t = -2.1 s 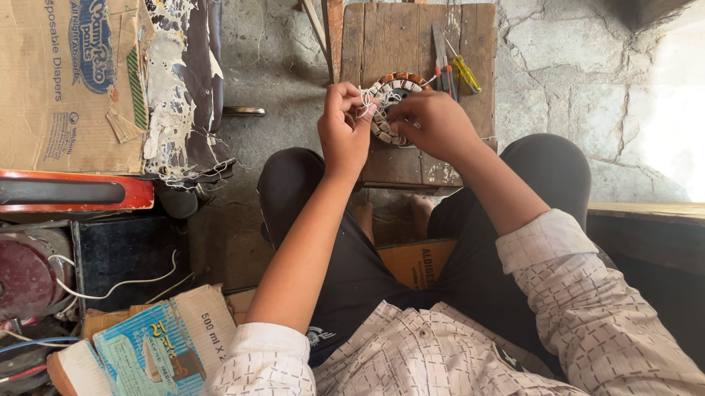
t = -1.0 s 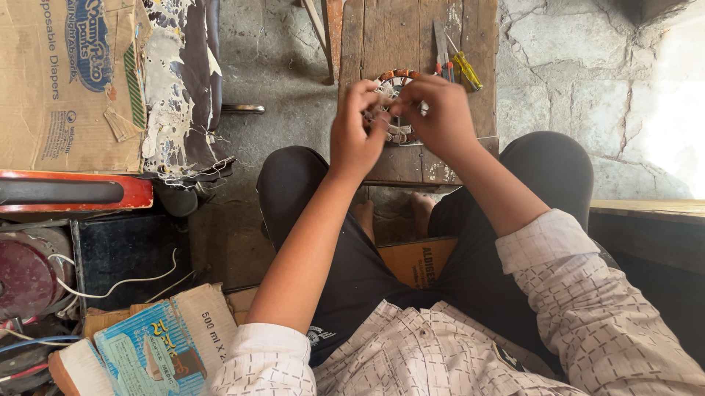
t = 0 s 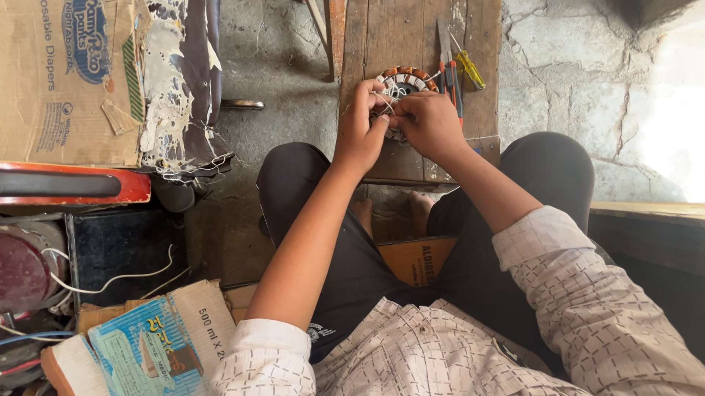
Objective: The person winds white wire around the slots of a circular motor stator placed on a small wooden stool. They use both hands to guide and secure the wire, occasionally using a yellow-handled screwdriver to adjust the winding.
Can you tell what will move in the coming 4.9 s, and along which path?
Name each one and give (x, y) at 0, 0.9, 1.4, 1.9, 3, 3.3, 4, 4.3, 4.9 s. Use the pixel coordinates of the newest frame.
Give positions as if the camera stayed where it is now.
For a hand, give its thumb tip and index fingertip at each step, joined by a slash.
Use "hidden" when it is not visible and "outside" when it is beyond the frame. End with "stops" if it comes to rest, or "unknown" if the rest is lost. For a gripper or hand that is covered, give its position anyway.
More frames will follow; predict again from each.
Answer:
white winding string: (387, 103) (387, 105) (394, 95) (386, 89) (387, 92) (389, 91) (392, 99) stops
yellow-handled screwdriver: (468, 65) (468, 65) (465, 56) (424, 146) (408, 158) (413, 160) (407, 163) (404, 164) (413, 168)
left hand: (386, 117)/(381, 87) (366, 121)/(357, 116) (394, 113)/(378, 107) (395, 136)/(384, 131) (390, 137)/(385, 135) (389, 139)/(379, 137) (426, 263)/(429, 266) outside (356, 95)/(334, 99)
right hand: (391, 122)/(401, 118) (401, 95)/(402, 89) (469, 63)/(489, 56) (433, 138)/(441, 147) (409, 167)/(419, 179) (413, 162)/(432, 178) (409, 167)/(425, 183) (403, 177)/(417, 191) (407, 177)/(426, 194)

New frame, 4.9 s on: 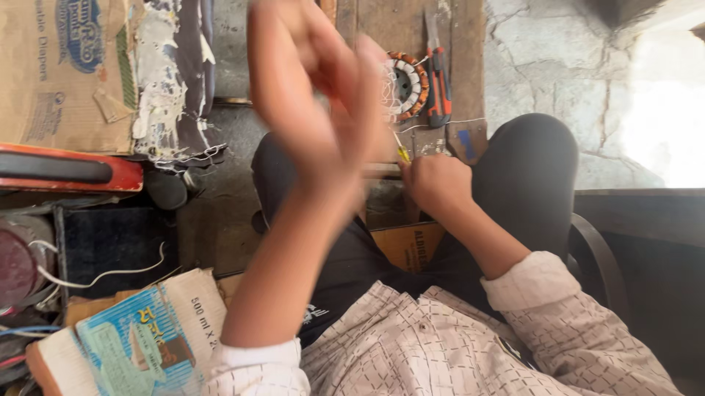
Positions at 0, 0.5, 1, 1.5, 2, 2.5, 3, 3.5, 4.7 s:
white winding string: (391, 88) (391, 88) (391, 88) (391, 88) (391, 88) (391, 88) (391, 88) (391, 88) (378, 81)
yellow-handled screwdriver: (404, 155) (399, 152) (402, 153) (421, 130) (402, 155) (423, 134) (404, 145) (435, 106) (459, 80)
left hand: (346, 58)/(325, 63) (380, 115)/(367, 75) (379, 114)/(360, 74) (380, 116)/(362, 76) (380, 117)/(360, 77) (379, 114)/(360, 76) (377, 115)/(360, 78) (381, 108)/(397, 93) (379, 106)/(371, 109)
right hand: (398, 166)/(418, 183) (397, 162)/(416, 179) (401, 161)/(419, 179) (418, 146)/(435, 165) (402, 163)/(420, 180) (421, 147)/(438, 166) (411, 148)/(424, 165) (437, 116)/(444, 133) (460, 98)/(459, 101)

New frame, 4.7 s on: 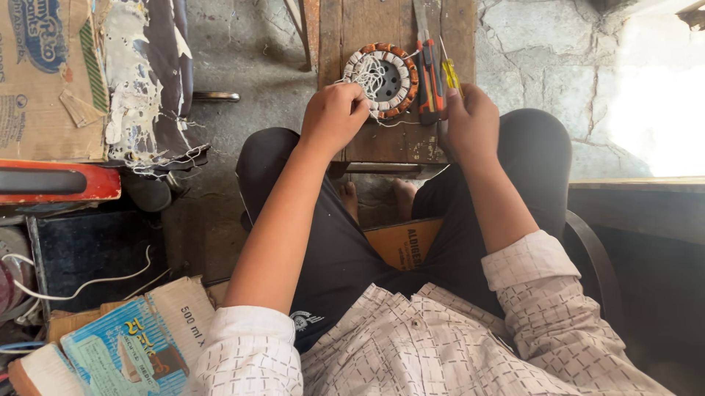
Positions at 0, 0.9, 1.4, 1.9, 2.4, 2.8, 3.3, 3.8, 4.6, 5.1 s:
white winding string: (367, 76) (374, 74) (373, 75) (374, 78) (371, 77) (365, 78) (368, 70) (354, 76) (355, 67) (360, 78)
left hand: (368, 101)/(360, 104) (369, 103)/(370, 102) (368, 99)/(368, 102) (369, 99)/(369, 101) (356, 86)/(359, 89) (345, 70)/(345, 71) (380, 96)/(368, 93) (345, 65)/(340, 70) (367, 80)/(363, 80) (375, 90)/(356, 82)
right hand: (451, 91)/(450, 93) (394, 125)/(394, 113) (384, 128)/(393, 129) (384, 125)/(385, 124) (382, 131)/(387, 127) (378, 117)/(377, 105) (370, 44)/(373, 39) (366, 81)/(372, 71) (364, 78)/(372, 69) (366, 71)/(371, 66)

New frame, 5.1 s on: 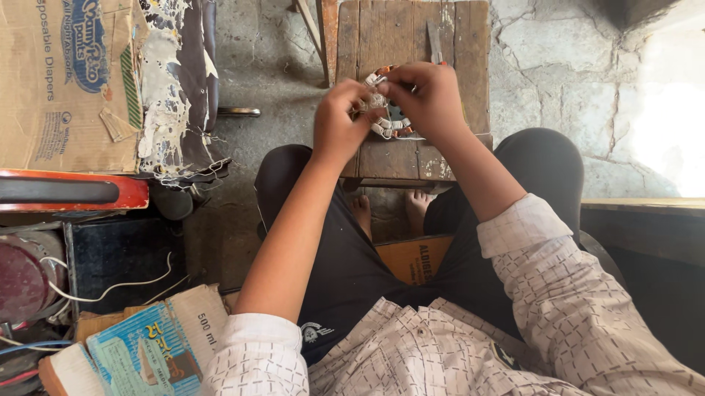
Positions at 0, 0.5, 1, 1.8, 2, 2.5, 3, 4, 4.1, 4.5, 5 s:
white winding string: (376, 97) (368, 94) (373, 97) (376, 98) (373, 94) (375, 102) (374, 103) (368, 136) (394, 134) (401, 116) (395, 128)
left hand: (390, 109)/(372, 101) (372, 97)/(365, 96) (376, 99)/(374, 94) (379, 103)/(372, 95) (382, 98)/(372, 89) (367, 88)/(363, 91) (304, 72)/(229, 70) (355, 91)/(348, 77) (383, 124)/(383, 118) (377, 123)/(385, 127) (379, 125)/(389, 121)
right hand: (381, 90)/(386, 85) (383, 107)/(384, 99) (377, 104)/(383, 97) (388, 121)/(387, 119) (385, 105)/(388, 99) (387, 84)/(391, 74) (388, 114)/(394, 82) (418, 149)/(416, 127) (413, 143)/(412, 126) (414, 121)/(408, 108) (405, 123)/(402, 112)

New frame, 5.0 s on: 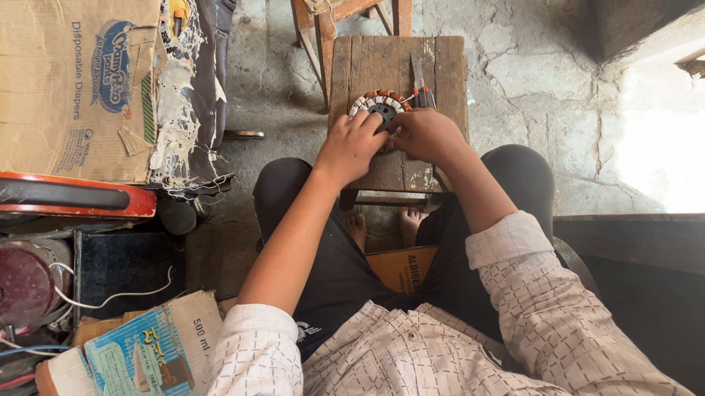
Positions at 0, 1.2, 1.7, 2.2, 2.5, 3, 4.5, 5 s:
white winding string: (386, 147) (369, 142) (366, 142) (366, 144) (366, 143) (371, 137) (375, 126) (364, 128)
left hand: (371, 144)/(380, 141) (368, 153)/(376, 137) (371, 127)/(366, 123) (363, 122)/(361, 119) (363, 122)/(361, 119) (361, 137)/(373, 132) (375, 130)/(382, 116) (362, 106)/(361, 105)
right hand: (395, 143)/(393, 133) (383, 133)/(383, 139) (385, 148)/(385, 143) (376, 151)/(368, 148) (374, 148)/(375, 145) (378, 126)/(382, 120) (382, 114)/(381, 109) (378, 139)/(369, 124)

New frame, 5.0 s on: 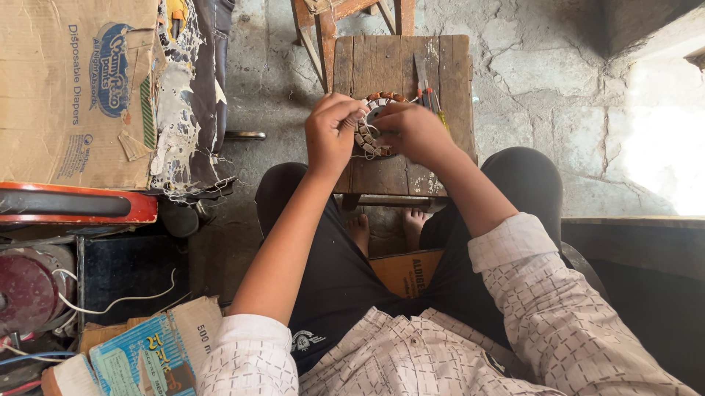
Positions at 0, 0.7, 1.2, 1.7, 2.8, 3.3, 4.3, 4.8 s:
white winding string: (367, 130) (388, 119) (385, 116) (414, 101) (409, 161) (388, 158) (398, 169) (387, 168)
left hand: (365, 108)/(364, 107) (394, 138)/(394, 133) (370, 118)/(372, 115) (357, 112)/(352, 111) (374, 89)/(371, 96) (372, 120)/(377, 117) (401, 145)/(399, 138) (384, 103)/(388, 98)
right hand: (381, 140)/(372, 125) (398, 103)/(398, 101) (411, 88)/(409, 85) (546, 51)/(549, 41) (450, 110)/(440, 93) (386, 142)/(392, 136) (411, 107)/(404, 101) (380, 153)/(383, 142)

